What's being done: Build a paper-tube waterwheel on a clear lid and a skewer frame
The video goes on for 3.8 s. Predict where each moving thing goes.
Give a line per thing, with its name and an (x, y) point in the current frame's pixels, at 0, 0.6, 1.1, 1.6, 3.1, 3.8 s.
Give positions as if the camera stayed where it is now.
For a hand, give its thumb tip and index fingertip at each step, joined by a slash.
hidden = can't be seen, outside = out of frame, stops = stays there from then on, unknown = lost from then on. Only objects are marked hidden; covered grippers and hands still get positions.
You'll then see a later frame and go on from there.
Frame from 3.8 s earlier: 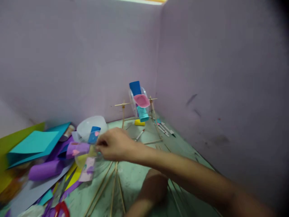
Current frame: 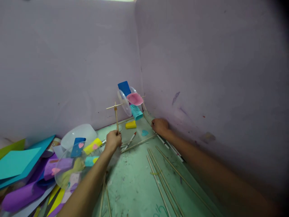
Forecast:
white marker pen: (131, 140) (131, 141) (130, 136) (147, 128) (172, 133) (156, 134)
bunch of white marker pens: (169, 145) (169, 145) (169, 145) (169, 145) (166, 137) (156, 135)
left hand: (124, 134)/(121, 135) (126, 131)/(124, 132) (125, 133)/(124, 134) (126, 134)/(124, 134) (165, 143)/(161, 143) (158, 140)/(154, 142)
right hand: (152, 127)/(153, 124) (139, 132)/(139, 128) (135, 134)/(134, 130) (155, 131)/(153, 130) (176, 141)/(173, 139) (158, 137)/(160, 138)

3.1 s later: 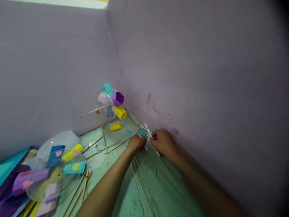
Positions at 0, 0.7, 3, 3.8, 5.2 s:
white marker pen: (149, 131) (137, 134) hidden hidden hidden
bunch of white marker pens: (147, 136) (138, 135) (135, 137) (136, 134) (136, 134)
pale wooden skewer: (139, 190) (139, 190) (139, 190) (119, 213) (112, 216)
wooden skewer: (166, 177) (166, 177) (166, 177) (160, 184) (170, 171)
left hand: (145, 141)/(143, 142) (139, 140)/(136, 142) (127, 179)/(129, 182) (115, 187)/(114, 196) (140, 161)/(132, 164)
right hand: (153, 139)/(151, 138) (139, 137)/(141, 137) (120, 131)/(122, 127) (147, 162)/(146, 164) (153, 155)/(150, 154)

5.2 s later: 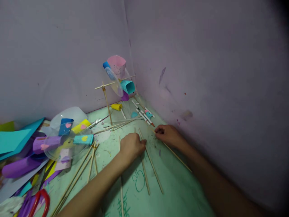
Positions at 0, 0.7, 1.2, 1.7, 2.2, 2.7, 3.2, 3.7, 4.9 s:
pale wooden skewer: (121, 178) (121, 178) (121, 178) (121, 178) (121, 178) (111, 191) (124, 186) (122, 181) (121, 181)
wooden skewer: (143, 162) hidden hidden (109, 157) (112, 171) (111, 184) (122, 183) (123, 182) (132, 188)
wooden skewer: (151, 161) (141, 142) (135, 131) (130, 130) (126, 133) (128, 130) (129, 133) (129, 134) (132, 132)
wooden skewer: (172, 151) (165, 154) (166, 145) (152, 120) (154, 133) (150, 127) (152, 130) (153, 130) (166, 130)
right hand: (157, 136)/(154, 135) (155, 139)/(151, 139) (159, 129)/(157, 128) (152, 128)/(150, 129) (138, 132)/(140, 130) (137, 129)/(138, 125) (141, 131)/(142, 129) (143, 129)/(142, 130) (160, 125)/(159, 130)

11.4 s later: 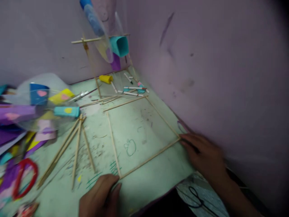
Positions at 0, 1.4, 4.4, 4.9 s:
wooden skewer: (149, 159) (149, 158) (140, 173) (140, 173)
right hand: (184, 142)/(179, 136) (183, 143)/(179, 138) outside outside

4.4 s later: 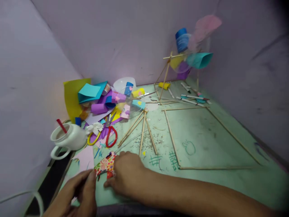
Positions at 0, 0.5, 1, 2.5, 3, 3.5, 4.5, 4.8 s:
floral-patterned hot glue gun: (107, 166) (99, 168) (239, 120) (202, 100) (180, 104) (177, 107) (179, 107) (182, 105)
right hand: (102, 185)/(115, 173) (105, 192)/(110, 168) (234, 132)/(224, 132) (204, 105)/(197, 103) (181, 109)/(176, 107) (178, 112)/(175, 109) (179, 113)/(177, 110) (182, 112)/(179, 109)

